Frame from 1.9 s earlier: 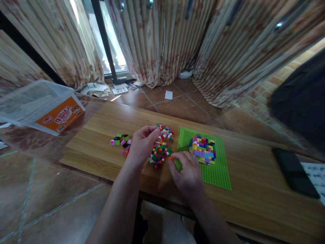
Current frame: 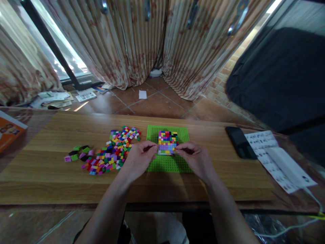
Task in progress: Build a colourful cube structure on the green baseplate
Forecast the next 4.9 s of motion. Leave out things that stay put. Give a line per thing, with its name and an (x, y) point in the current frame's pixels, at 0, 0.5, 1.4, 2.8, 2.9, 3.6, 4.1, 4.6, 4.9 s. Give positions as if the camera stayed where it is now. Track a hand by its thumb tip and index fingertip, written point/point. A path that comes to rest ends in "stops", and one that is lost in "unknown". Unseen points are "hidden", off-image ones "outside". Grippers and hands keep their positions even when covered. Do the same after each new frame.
small orange brick: hidden hidden hidden (169, 153) (173, 150) (178, 148) (176, 149) stops
left hand: (159, 147)/(160, 151) (159, 148)/(161, 152) (160, 149)/(161, 153) (173, 152)/(171, 148) (171, 150)/(171, 148) (160, 143)/(159, 143) (159, 144)/(159, 143) (158, 145)/(158, 144) (158, 148)/(159, 146)
right hand: (175, 150)/(176, 150) (174, 150)/(178, 145) (173, 148)/(178, 145) (170, 156)/(166, 158) (175, 152)/(172, 153) (176, 150)/(178, 150) stops

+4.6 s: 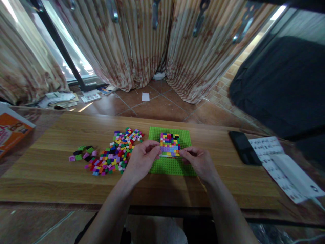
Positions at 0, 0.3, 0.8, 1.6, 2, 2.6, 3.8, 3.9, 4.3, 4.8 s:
left hand: (161, 147)/(161, 147) (160, 151)/(162, 148) (163, 153)/(164, 151) (148, 148)/(153, 144) (113, 136)/(115, 134) (43, 141)/(49, 138) (7, 149)/(13, 147) (11, 150)/(14, 147) (8, 148)/(13, 147) (11, 150)/(14, 147)
right hand: (178, 150)/(180, 154) (178, 150)/(180, 154) (183, 149)/(183, 154) (173, 144)/(170, 148) (140, 153)/(139, 153) (113, 146)/(114, 145) (111, 158)/(116, 162) (110, 157)/(116, 161) (112, 153)/(118, 154) (114, 153)/(118, 155)

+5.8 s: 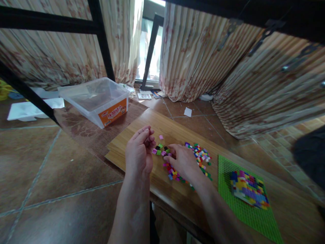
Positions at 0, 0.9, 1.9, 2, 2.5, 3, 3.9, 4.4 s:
pink brick: (166, 158) (164, 148) (163, 145) (163, 145) (163, 145) (163, 145) hidden hidden
pile of loose colourful bricks: (189, 165) (189, 165) (188, 168) (187, 167) (186, 167) (184, 171) (184, 168) (184, 168)
left hand: (149, 130)/(149, 127) (149, 130)/(148, 127) (149, 130)/(148, 127) (150, 130)/(149, 127) (156, 131)/(156, 128) (160, 132)/(161, 128) (164, 132)/(164, 129) (167, 132)/(166, 130)
right hand: (166, 157)/(167, 150) (164, 147)/(166, 148) (191, 142)/(193, 140) (196, 143)/(195, 140) (202, 148)/(196, 151) (188, 148)/(181, 147) (182, 153)/(180, 154) (176, 154)/(174, 151)

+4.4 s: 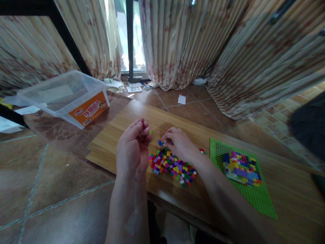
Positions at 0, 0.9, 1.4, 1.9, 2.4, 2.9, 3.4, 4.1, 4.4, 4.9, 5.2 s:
small orange brick: hidden (237, 156) (253, 161) (269, 166) (285, 171) (294, 177) (262, 177) (256, 178) (258, 178) (258, 178) hidden
small white brick: (165, 142) (242, 160) (278, 177) (277, 170) (274, 170) (256, 156) (261, 163) (260, 164) (261, 164) (261, 165) (263, 168)
small blue brick: hidden (232, 154) (250, 161) (269, 169) (262, 170) hidden hidden hidden hidden hidden hidden
left hand: (144, 123)/(143, 120) (244, 161)/(242, 158) (290, 180)/(275, 181) (290, 178)/(278, 174) (283, 175)/(273, 174) (266, 164)/(250, 161) (270, 170)/(256, 166) (267, 170)/(256, 168) (268, 171)/(258, 169) (267, 172)/(257, 170) (270, 173)/(258, 171)
right hand: (165, 144)/(162, 142) (237, 163)/(238, 155) (271, 182)/(267, 173) (277, 175)/(267, 172) (298, 173)/(283, 172) (299, 177)/(287, 176) (266, 182)/(253, 178) (260, 182)/(251, 180) (261, 181)/(254, 180) (261, 180)/(257, 182) (259, 177)/(255, 181)

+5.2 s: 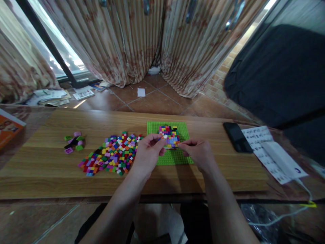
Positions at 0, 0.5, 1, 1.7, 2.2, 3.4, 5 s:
green baseplate with colourful brick structure: (169, 142) (166, 139) (165, 138) (175, 146) stops
small white brick: (166, 137) (166, 138) (163, 137) (165, 141) (172, 142) (178, 151) hidden
left hand: (168, 139)/(165, 141) (169, 141)/(166, 141) (166, 139)/(163, 140) (168, 144)/(167, 144) (177, 145)/(176, 148) (163, 142)/(164, 144) (165, 142)/(163, 144)
right hand: (177, 143)/(179, 147) (176, 139)/(177, 143) (185, 134)/(182, 138) (187, 153)/(187, 157) (171, 144)/(170, 145) (178, 153)/(178, 155) unknown

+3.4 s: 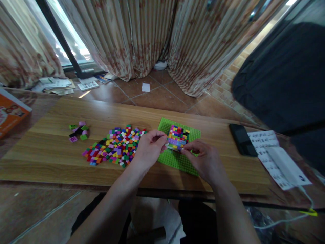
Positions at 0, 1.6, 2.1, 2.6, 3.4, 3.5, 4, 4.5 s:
left hand: (168, 137)/(169, 139) (171, 137)/(169, 139) (170, 137)/(168, 138) (171, 139)/(172, 137) (179, 145)/(178, 145) (181, 144)/(177, 144) (178, 141)/(174, 141) (180, 141)/(175, 145)

